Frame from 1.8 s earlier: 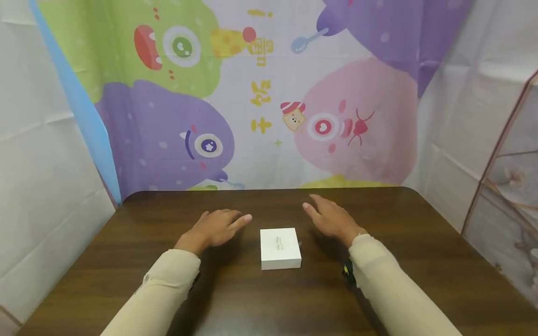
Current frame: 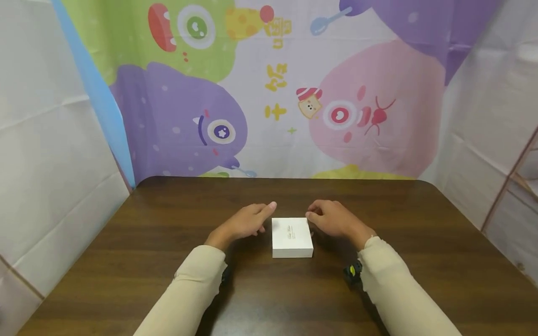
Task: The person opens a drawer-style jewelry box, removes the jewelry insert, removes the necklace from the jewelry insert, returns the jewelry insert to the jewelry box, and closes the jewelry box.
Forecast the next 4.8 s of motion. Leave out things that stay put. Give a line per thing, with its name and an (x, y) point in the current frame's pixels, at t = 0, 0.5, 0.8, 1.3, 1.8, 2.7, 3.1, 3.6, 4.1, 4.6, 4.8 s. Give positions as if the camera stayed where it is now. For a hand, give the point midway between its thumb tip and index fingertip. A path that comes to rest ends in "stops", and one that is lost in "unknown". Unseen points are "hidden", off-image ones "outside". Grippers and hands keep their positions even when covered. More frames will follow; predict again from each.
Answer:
left hand: (272, 206) (277, 211) (280, 214) (282, 218) (282, 224) stops
right hand: (303, 211) (299, 216) (298, 218) (297, 219) (300, 218) (304, 220) (306, 222) (308, 227) (309, 231) stops

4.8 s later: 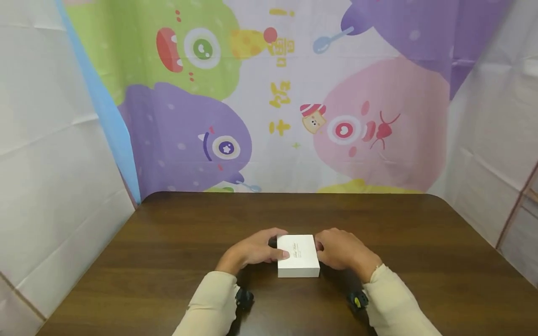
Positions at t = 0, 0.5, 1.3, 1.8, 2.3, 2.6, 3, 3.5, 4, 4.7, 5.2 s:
tan jewelry box drawer: hidden hidden hidden (319, 257) (321, 257) (321, 256) (322, 256) (324, 255) (326, 255) (329, 254) (331, 255)
right hand: (314, 249) (316, 249) (317, 249) (320, 247) (323, 248) (325, 247) (329, 247) (333, 247) (337, 247) (343, 246) (346, 245)

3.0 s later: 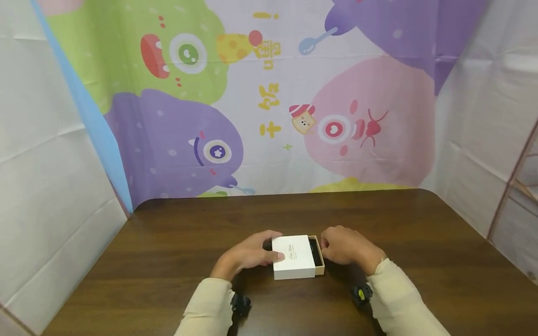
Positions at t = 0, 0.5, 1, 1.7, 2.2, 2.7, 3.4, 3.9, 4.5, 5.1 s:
tan jewelry box drawer: (317, 256) (319, 255) (321, 254) (324, 254) (325, 254) (326, 253) (328, 253) stops
right hand: (323, 247) (327, 246) (331, 246) (337, 245) (340, 243) (342, 242) (344, 242) (347, 242) (347, 243) (338, 237)

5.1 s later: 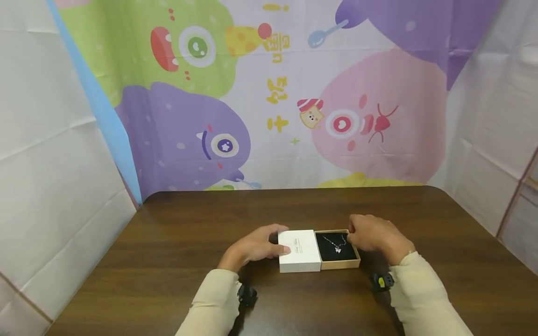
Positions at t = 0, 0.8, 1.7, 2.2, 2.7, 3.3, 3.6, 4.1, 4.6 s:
right hand: (345, 232) (340, 236) (341, 242) (340, 245) stops

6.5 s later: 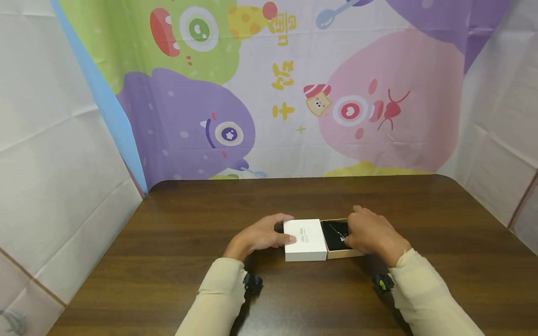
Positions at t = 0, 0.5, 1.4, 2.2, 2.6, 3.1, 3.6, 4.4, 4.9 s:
black jewelry insert with necklace: (337, 235) (338, 234) (337, 226) (336, 221) (336, 219) (334, 217) (333, 216) (333, 214) (331, 211)
right hand: (343, 238) (342, 235) (341, 223) (340, 218) (340, 216) (339, 213) (338, 209) stops

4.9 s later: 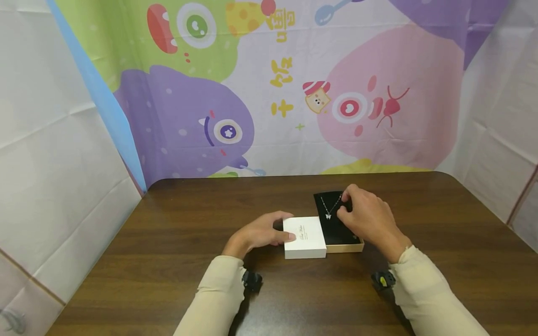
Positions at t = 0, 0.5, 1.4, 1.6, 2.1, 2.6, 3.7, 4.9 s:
black jewelry insert with necklace: (330, 209) (330, 208) (325, 207) (323, 208) (317, 210) (316, 211) (306, 214) (299, 216)
right hand: (336, 203) (336, 202) (333, 200) (331, 202) (327, 205) (327, 206) (318, 208) (312, 209)

